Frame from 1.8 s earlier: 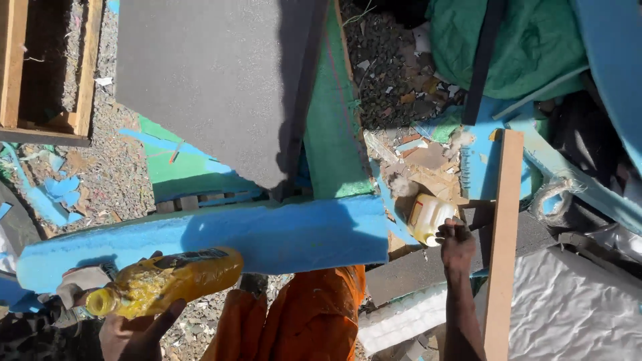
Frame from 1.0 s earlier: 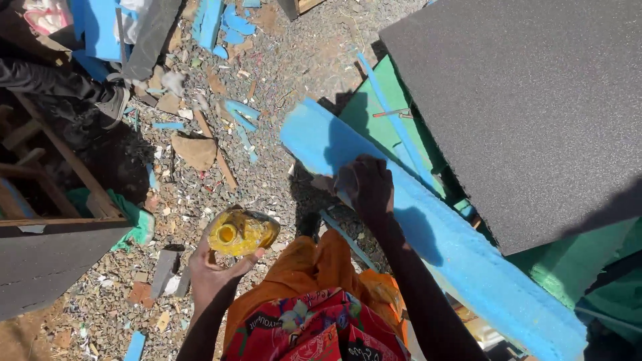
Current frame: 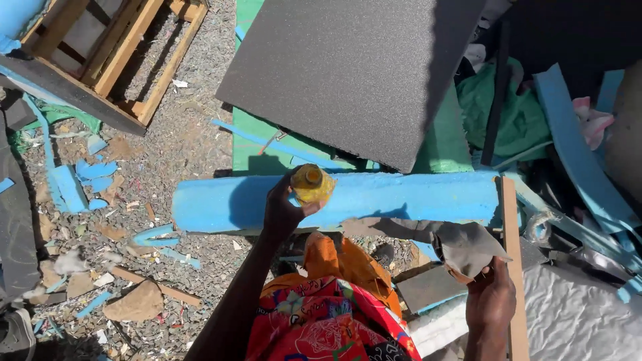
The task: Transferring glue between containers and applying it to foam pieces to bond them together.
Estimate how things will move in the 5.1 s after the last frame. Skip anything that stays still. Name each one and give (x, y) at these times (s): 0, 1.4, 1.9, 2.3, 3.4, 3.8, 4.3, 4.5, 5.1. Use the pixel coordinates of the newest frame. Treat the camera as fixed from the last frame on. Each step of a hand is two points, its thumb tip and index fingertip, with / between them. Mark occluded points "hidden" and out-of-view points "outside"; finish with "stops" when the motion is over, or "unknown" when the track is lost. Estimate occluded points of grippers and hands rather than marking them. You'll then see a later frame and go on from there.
yellow plastic glue bottle: (312, 187) (307, 183) (307, 174) (306, 189) (303, 185) stops
grey fabric scrap: (456, 246) (423, 240) (406, 237) (412, 234) (395, 229) (394, 240) (405, 244) (409, 240) (405, 257)
left hand: (321, 204)/(306, 172) (326, 205)/(298, 176) (322, 193)/(299, 173) (325, 211)/(294, 181) (324, 206)/(285, 180) (320, 228)/(305, 223) (380, 228)/(381, 229) (383, 212)/(379, 213) (370, 200)/(360, 202)
right hand: (494, 258)/(483, 258) (447, 239)/(442, 263) (436, 236)/(432, 254) (427, 232)/(422, 245) (412, 226)/(412, 240) (409, 226)/(402, 232) (418, 228)/(412, 237) (426, 235)/(416, 241) (435, 256)/(399, 252)

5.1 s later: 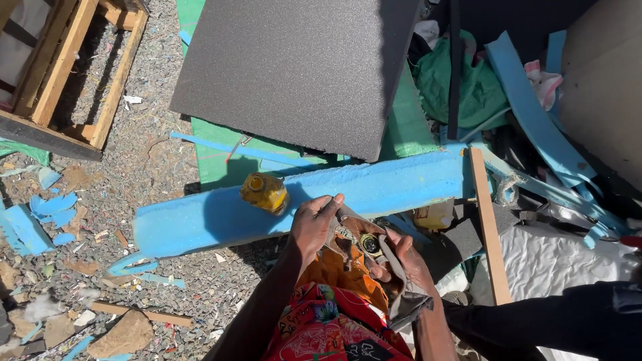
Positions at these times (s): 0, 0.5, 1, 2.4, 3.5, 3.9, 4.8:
yellow plastic glue bottle: (265, 193) (265, 193) (265, 193) (265, 193) (286, 182) (301, 223) (262, 235)
grey fabric scrap: (376, 251) (372, 255) (362, 249) (324, 232) (346, 166) (343, 198) (311, 220)
dark glue-crusted bottle cap: (370, 244) (367, 240) (357, 215) (313, 204) (325, 160) (299, 198) (266, 212)
left hand: (336, 197)/(329, 199) (343, 210)/(333, 207) (336, 223)/(332, 215) (258, 227)/(259, 223) (288, 181)/(265, 181) (325, 221)/(282, 220) (287, 237)/(253, 227)
right hand: (407, 243)/(373, 243) (381, 256)/(381, 246) (374, 232)/(364, 211) (330, 215)/(319, 215) (329, 157)/(314, 146) (311, 190)/(298, 193) (285, 200)/(267, 209)

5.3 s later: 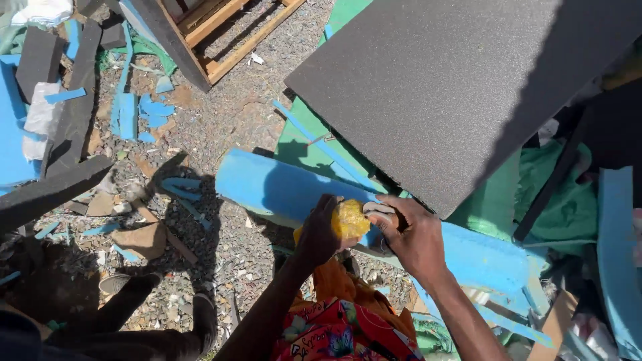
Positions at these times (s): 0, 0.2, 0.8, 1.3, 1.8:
yellow plastic glue bottle: (347, 221) (370, 218) (389, 223) (392, 223) (406, 220)
grey fabric scrap: (380, 216) (400, 235) (402, 248) (409, 242) (423, 243)
left hand: (355, 240)/(344, 201) (371, 236)/(375, 198) (393, 228)/(400, 208) (398, 229)/(398, 209) (415, 223)/(403, 207)
right hand: (372, 215)/(374, 196) (392, 234)/(409, 196) (416, 238)/(411, 215) (427, 238)/(421, 229) (431, 231)/(445, 220)

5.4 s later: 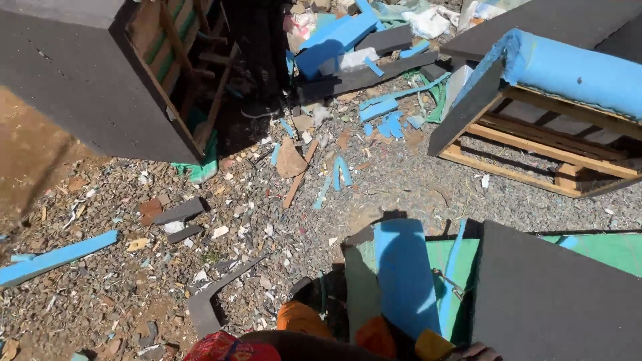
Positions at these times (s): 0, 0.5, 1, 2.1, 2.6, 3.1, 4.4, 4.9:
yellow plastic glue bottle: hidden outside outside (429, 322) (436, 318) (415, 315) (437, 285) (432, 284)
grey fabric scrap: hidden outside outside (414, 351) (417, 335) (406, 347) outside (458, 302)
dark glue-crusted bottle cap: hidden hidden hidden hidden hidden hidden (460, 286) (445, 287)

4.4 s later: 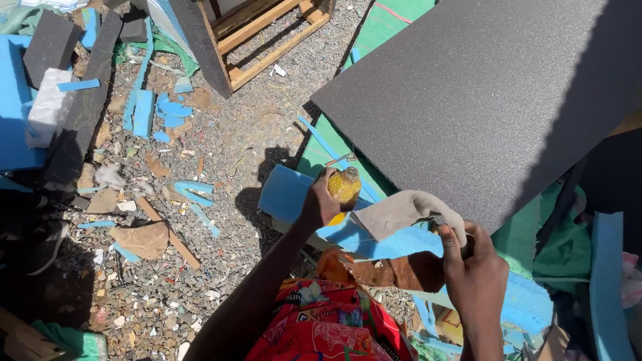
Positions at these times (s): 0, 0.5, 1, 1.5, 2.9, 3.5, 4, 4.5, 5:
yellow plastic glue bottle: (342, 191) (340, 202) (332, 205) (334, 209) (348, 199) (334, 209) (348, 199) (360, 212) (374, 212)
grey fabric scrap: (411, 213) (364, 203) (344, 210) (349, 220) (354, 217) (349, 216) (369, 219) (372, 236) (385, 237)
dark glue-crusted bottle cap: (351, 173) (347, 193) hidden hidden hidden hidden hidden hidden hidden
left hand: (344, 198)/(337, 172) (352, 221)/(345, 182) (346, 217)/(340, 175) (351, 226)/(346, 181) (344, 207)/(350, 179) (346, 227)/(358, 181) (353, 201)/(358, 175) (372, 211)/(368, 194) (370, 232)/(389, 192)
right hand: (442, 231)/(453, 236) (366, 210)/(374, 190) (357, 205)/(359, 190) (343, 211)/(343, 194) (357, 181)/(375, 196) (336, 191)/(353, 192) (376, 182)/(388, 200) (381, 200)/(390, 217) (400, 204)/(401, 217)

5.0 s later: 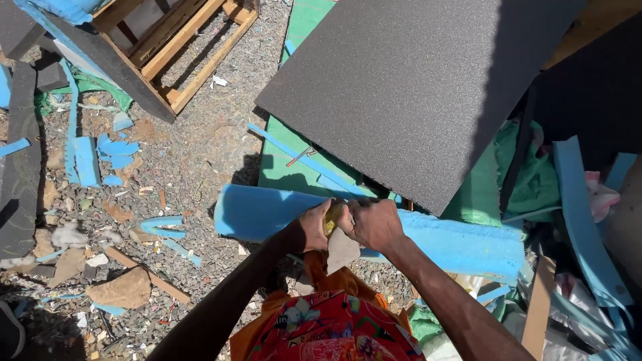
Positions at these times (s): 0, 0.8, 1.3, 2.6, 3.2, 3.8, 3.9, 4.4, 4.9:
yellow plastic glue bottle: (330, 219) (326, 220) (312, 220) hidden hidden hidden hidden hidden hidden
grey fabric scrap: (342, 244) (357, 239) (334, 243) (337, 235) (333, 239) (332, 238) (332, 239) (338, 239) (344, 234)
left hand: (331, 240)/(340, 195) (339, 215)/(340, 197) (362, 238)/(343, 200) (337, 229)/(339, 201) (336, 233)/(343, 202) (350, 229)/(356, 194) (354, 229)/(359, 205) (358, 228)/(352, 198) (348, 212)/(349, 208)
right hand: (348, 208)/(355, 219) (395, 203)/(390, 224) (343, 212)/(357, 223) (351, 205)/(360, 229) (343, 208)/(356, 215) (346, 200)/(361, 218) (344, 201)/(358, 219) (349, 197)/(364, 216) (354, 197)/(361, 213)

